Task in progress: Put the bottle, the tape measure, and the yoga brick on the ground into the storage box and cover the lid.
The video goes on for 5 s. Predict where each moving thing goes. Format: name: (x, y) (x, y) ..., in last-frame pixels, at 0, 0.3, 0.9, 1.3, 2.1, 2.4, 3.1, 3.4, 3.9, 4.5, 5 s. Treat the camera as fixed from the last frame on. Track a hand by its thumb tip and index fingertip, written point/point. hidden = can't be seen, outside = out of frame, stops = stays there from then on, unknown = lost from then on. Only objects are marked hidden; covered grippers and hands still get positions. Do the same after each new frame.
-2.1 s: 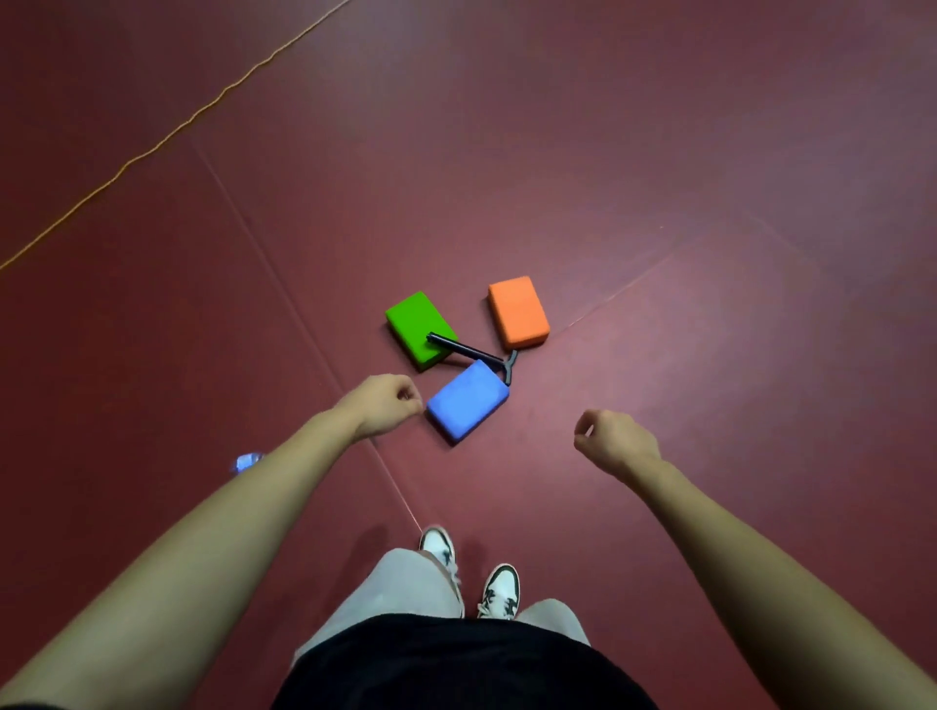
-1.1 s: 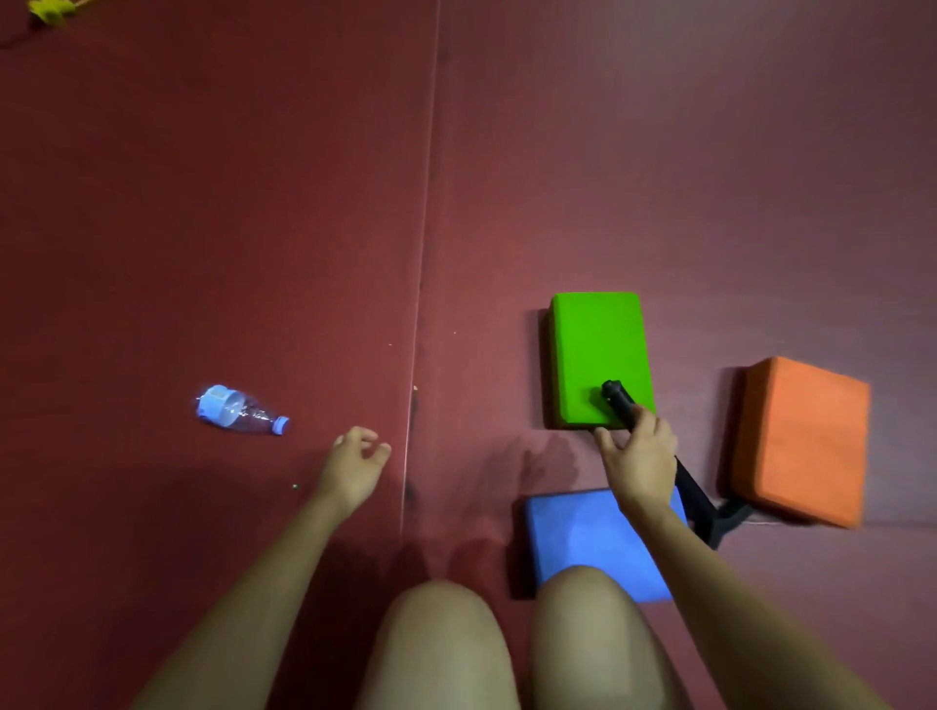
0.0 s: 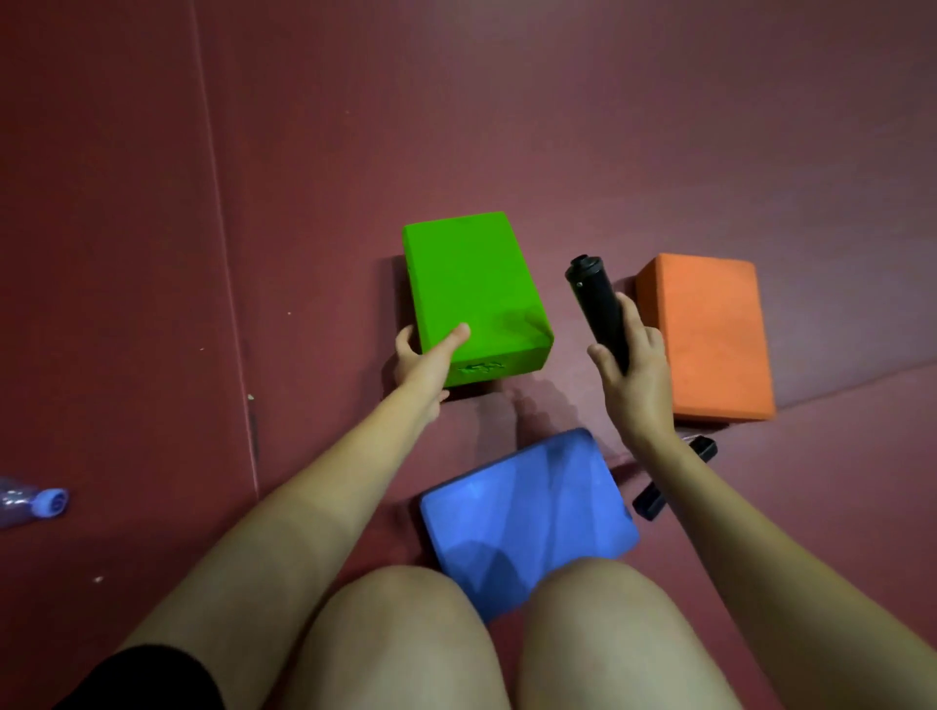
green yoga brick: (476, 297) (526, 191) hidden hidden hidden hidden hidden hidden hidden hidden hidden
black T-shaped handle bar: (627, 373) (796, 393) hidden hidden hidden hidden hidden hidden hidden hidden hidden
left hand: (469, 328)/(420, 328) (504, 259)/(416, 249) unknown
right hand: (592, 346)/(618, 295) (801, 306)/(854, 200) unknown

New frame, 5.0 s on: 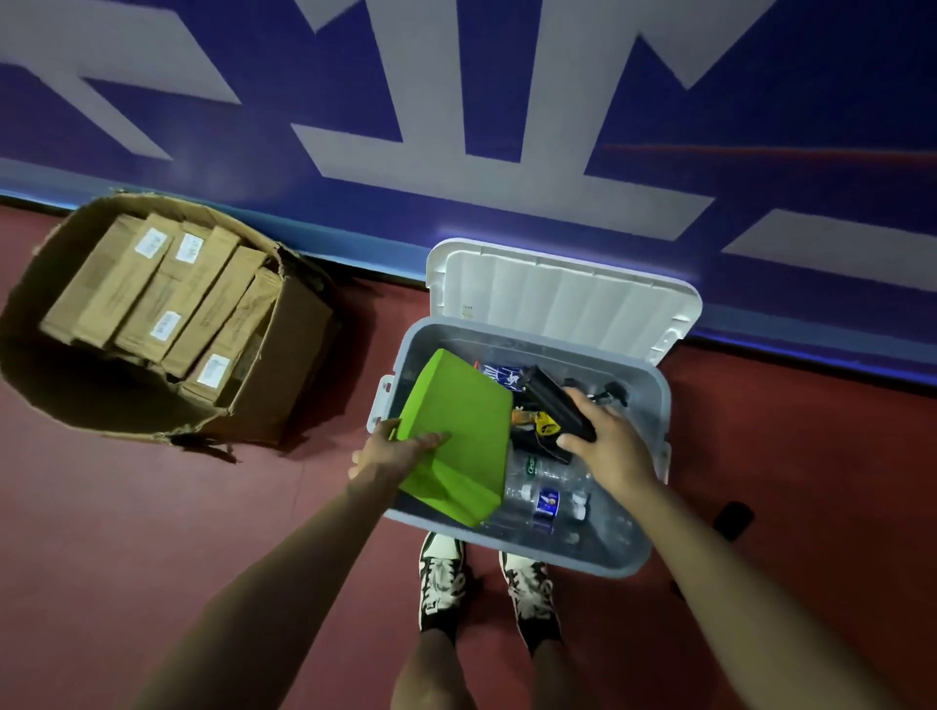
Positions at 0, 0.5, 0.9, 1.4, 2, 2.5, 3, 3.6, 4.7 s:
green yoga brick: (455, 435) (455, 410) (455, 410) (455, 410) (455, 410) (455, 410) (455, 410) hidden hidden
black T-shaped handle bar: (593, 436) (544, 441) (544, 441) (544, 441) (544, 441) (544, 441) hidden hidden hidden
left hand: (448, 428)/(404, 420) (419, 442)/(419, 433) (444, 430)/(453, 422) (425, 452)/(437, 442) (94, 648)/(141, 600) outside unknown
right hand: (558, 437)/(565, 387) (568, 436)/(563, 426) (580, 435)/(566, 440) (571, 405)/(555, 416) (300, 542)/(308, 533) outside outside outside outside

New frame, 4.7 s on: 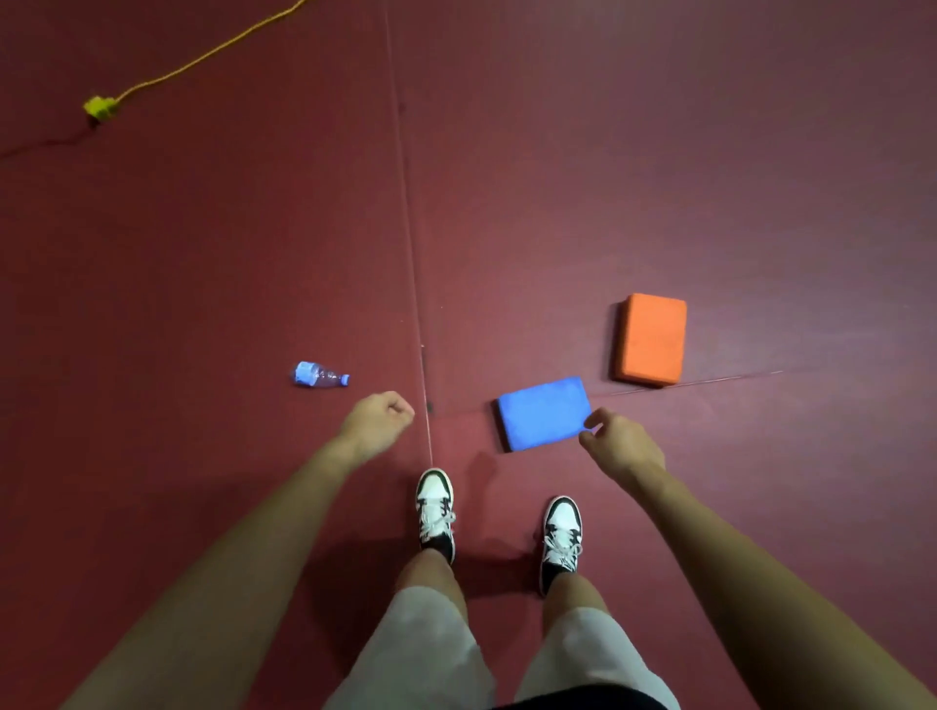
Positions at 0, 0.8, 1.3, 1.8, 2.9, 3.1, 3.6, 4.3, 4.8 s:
orange yoga brick: (650, 340) (650, 340) (650, 340) (650, 340) (650, 340) (650, 340) (640, 352) (608, 382) (569, 393)
clear Ganten plastic bottle: (319, 376) (319, 376) (335, 379) (458, 384) (533, 344) (506, 366) (500, 393) (518, 382) (503, 397)
left hand: (408, 418)/(412, 420) (375, 389)/(368, 370) (364, 383)/(362, 368) (500, 369)/(495, 357) (565, 360)/(572, 355) (542, 343)/(538, 331) (521, 376)/(518, 374) (543, 362)/(541, 362) (543, 379)/(535, 384)
right hand: (585, 431)/(585, 420) (497, 417)/(494, 398) (503, 415)/(495, 396) (559, 375)/(565, 376) (627, 389)/(644, 381) (637, 369)/(660, 365) (624, 363)/(656, 372) (599, 409)/(606, 399) (576, 404)/(572, 400)

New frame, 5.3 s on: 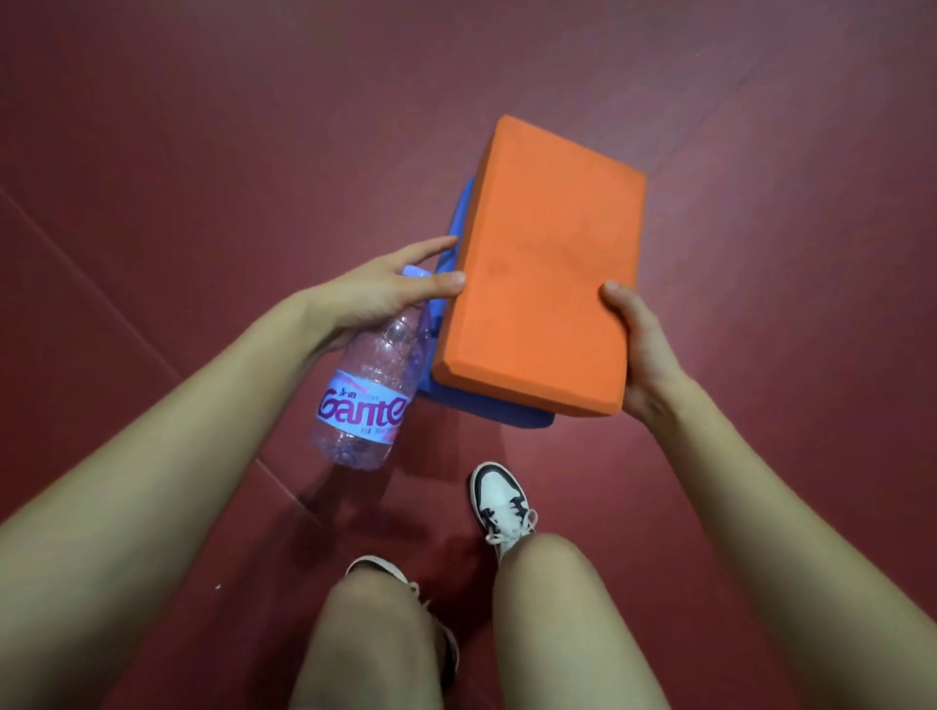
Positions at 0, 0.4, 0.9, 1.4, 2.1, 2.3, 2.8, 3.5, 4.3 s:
blue yoga brick: (466, 373) (641, 547) hidden hidden hidden hidden hidden hidden hidden

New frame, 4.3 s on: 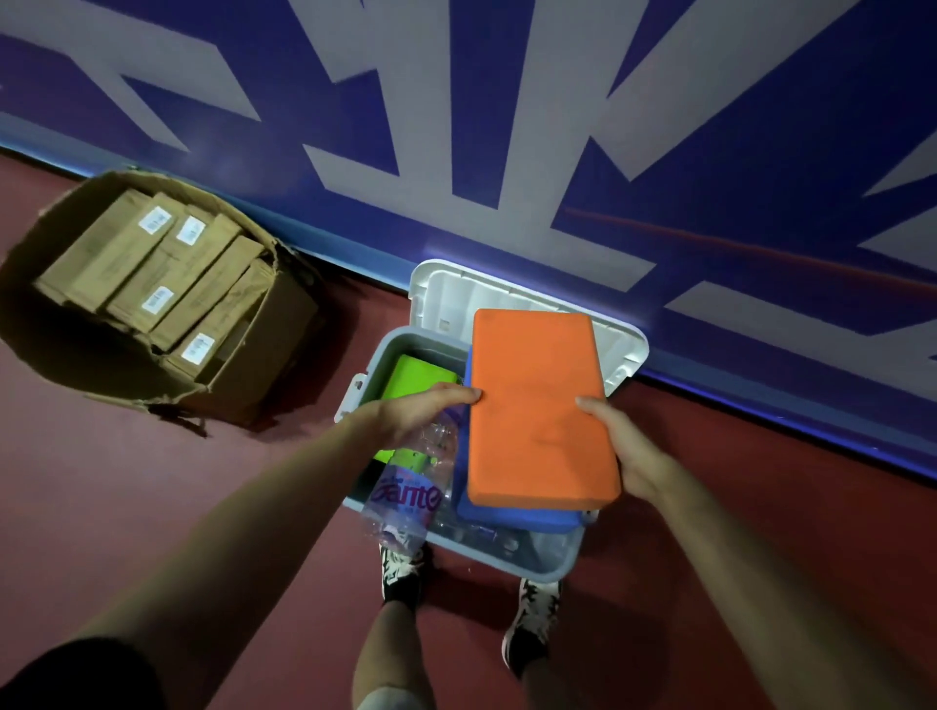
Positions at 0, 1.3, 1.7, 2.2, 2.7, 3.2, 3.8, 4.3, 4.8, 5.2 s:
orange yoga brick: (537, 408) (541, 421) (563, 418) (569, 435) (566, 509) (544, 506) stops
blue yoga brick: (512, 512) (513, 481) (522, 473) (469, 461) (518, 472) (528, 478) (509, 473) (497, 481) stops
black T-shaped handle bar: (526, 470) (526, 470) (526, 470) (526, 470) (526, 470) (480, 451) (464, 463) (466, 424) (491, 437) (467, 452)
clear Ganten plastic bottle: (413, 480) (460, 481) (496, 524) stops
left hand: (480, 397)/(476, 410) (459, 439)/(454, 435) (517, 460)/(485, 444) (465, 435)/(445, 402) (487, 434)/(494, 422) (473, 450)/(469, 426) (457, 422)/(438, 396) (471, 411)/(452, 376) (481, 432)/(467, 419) (455, 455)/(442, 448)
right hand: (572, 400)/(560, 400) (551, 435)/(587, 401) (578, 421)/(619, 394) (579, 422)/(622, 391) (553, 468)/(580, 439) (540, 454)/(555, 429) (521, 455)/(535, 434) (498, 451)/(517, 430) (489, 462)/(525, 427) (470, 463)/(511, 428)

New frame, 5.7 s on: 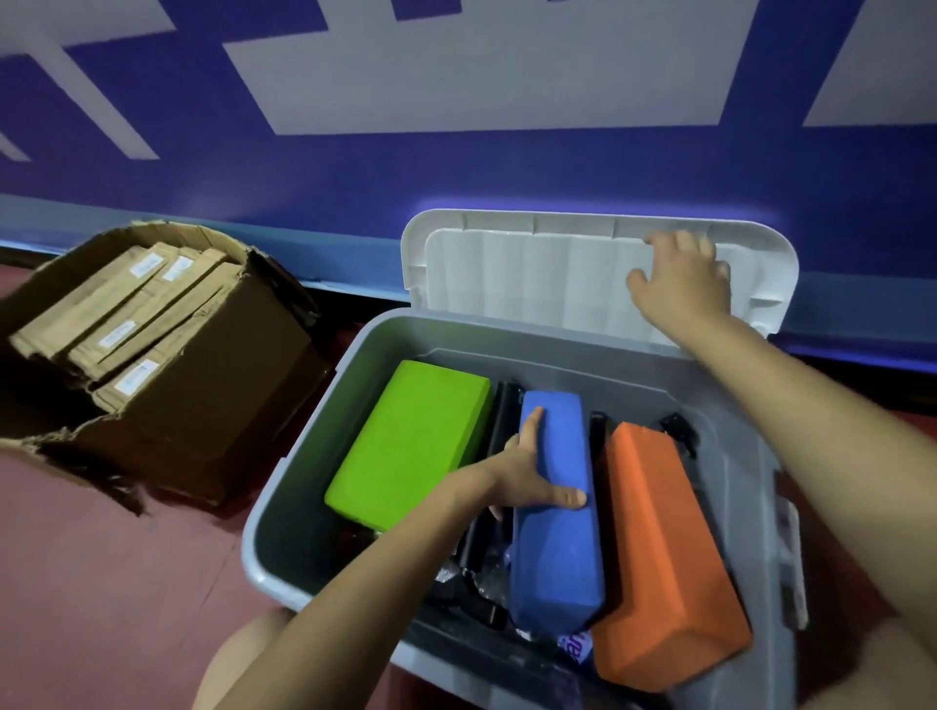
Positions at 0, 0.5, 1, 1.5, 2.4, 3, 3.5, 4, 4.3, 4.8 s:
white storage box lid: (597, 274) (610, 283) (574, 288) (530, 335) (555, 527) (536, 521) (543, 515) (546, 523) stops
left hand: (582, 499)/(535, 403) (536, 496)/(531, 407) (375, 301)/(403, 310) (394, 301)/(394, 294) (321, 612)/(324, 609) (390, 601)/(382, 635) (408, 596)/(342, 598) (665, 636)/(601, 518) (647, 632)/(604, 519) (320, 432)/(293, 421)
right hand: (640, 267)/(654, 237) (623, 235)/(646, 229) (539, 335)/(547, 304) (495, 315)/(509, 309) (725, 400)/(765, 369) (706, 421)/(764, 401) (735, 448)/(761, 441) (721, 502)/(741, 491) (743, 503)/(786, 454) (510, 434)/(529, 387)

